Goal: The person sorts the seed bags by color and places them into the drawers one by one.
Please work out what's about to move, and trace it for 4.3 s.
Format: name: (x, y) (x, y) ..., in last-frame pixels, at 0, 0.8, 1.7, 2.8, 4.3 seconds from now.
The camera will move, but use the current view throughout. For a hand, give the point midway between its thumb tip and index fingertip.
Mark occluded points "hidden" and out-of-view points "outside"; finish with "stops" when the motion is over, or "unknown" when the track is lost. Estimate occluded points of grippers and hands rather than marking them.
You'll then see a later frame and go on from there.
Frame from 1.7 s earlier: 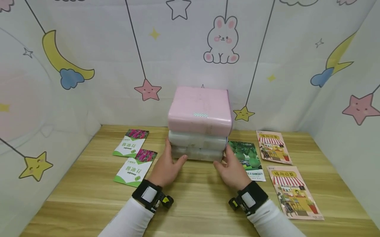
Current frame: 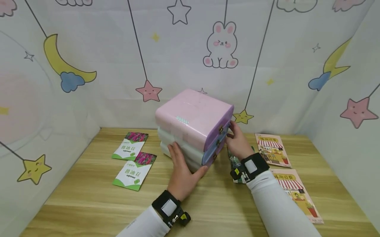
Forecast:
pink three-drawer storage box: (194, 128) (195, 130) (204, 130) (204, 129) (206, 126)
purple drawer with ring pull: (213, 157) (212, 160) (207, 163) (202, 161) (204, 159)
left hand: (187, 154) (184, 153) (179, 148) (175, 144) (177, 141)
right hand: (222, 127) (221, 132) (228, 143) stops

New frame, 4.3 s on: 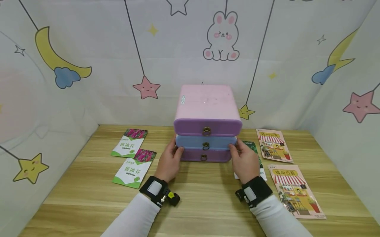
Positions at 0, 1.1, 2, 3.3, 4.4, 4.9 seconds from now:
right hand: (229, 139) (211, 162) (200, 165) (200, 162) stops

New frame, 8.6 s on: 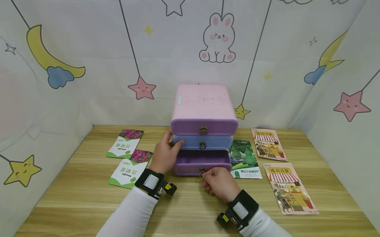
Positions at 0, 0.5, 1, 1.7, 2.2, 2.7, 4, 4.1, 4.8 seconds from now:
purple drawer with ring pull: (202, 164) (203, 165) (203, 167) (203, 169) stops
right hand: (201, 177) (200, 179) (201, 183) (201, 190) (201, 193) (201, 194) (208, 196) (210, 192) (243, 155)

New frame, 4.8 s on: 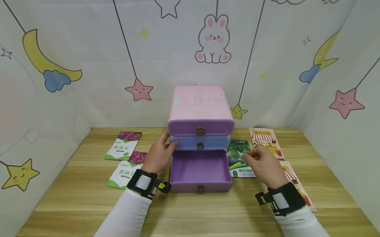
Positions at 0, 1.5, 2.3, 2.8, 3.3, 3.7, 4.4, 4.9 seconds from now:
dark green gourd seed bag: (241, 159) (241, 159) (240, 159) (241, 160) (241, 159) (243, 156) (251, 149) (252, 151)
right hand: (240, 154) (238, 160) (235, 163) (237, 161) (245, 153) (249, 149) (260, 142) (263, 144)

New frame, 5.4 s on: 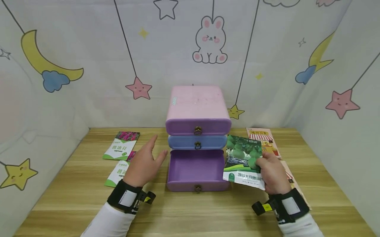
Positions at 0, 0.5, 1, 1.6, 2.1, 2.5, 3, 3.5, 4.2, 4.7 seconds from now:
dark green gourd seed bag: (245, 161) (244, 170) (229, 176) (211, 176) (203, 177) (201, 178) (198, 178) (197, 179) (197, 178) (196, 175)
left hand: (160, 141) (166, 143) (173, 146) (181, 153) (184, 156) (183, 156) (182, 156) (180, 158) (183, 160) (183, 161)
right hand: (251, 154) (249, 161) (232, 167) (214, 167) (207, 168) (209, 167) (218, 161) (233, 153) (237, 148) (236, 149)

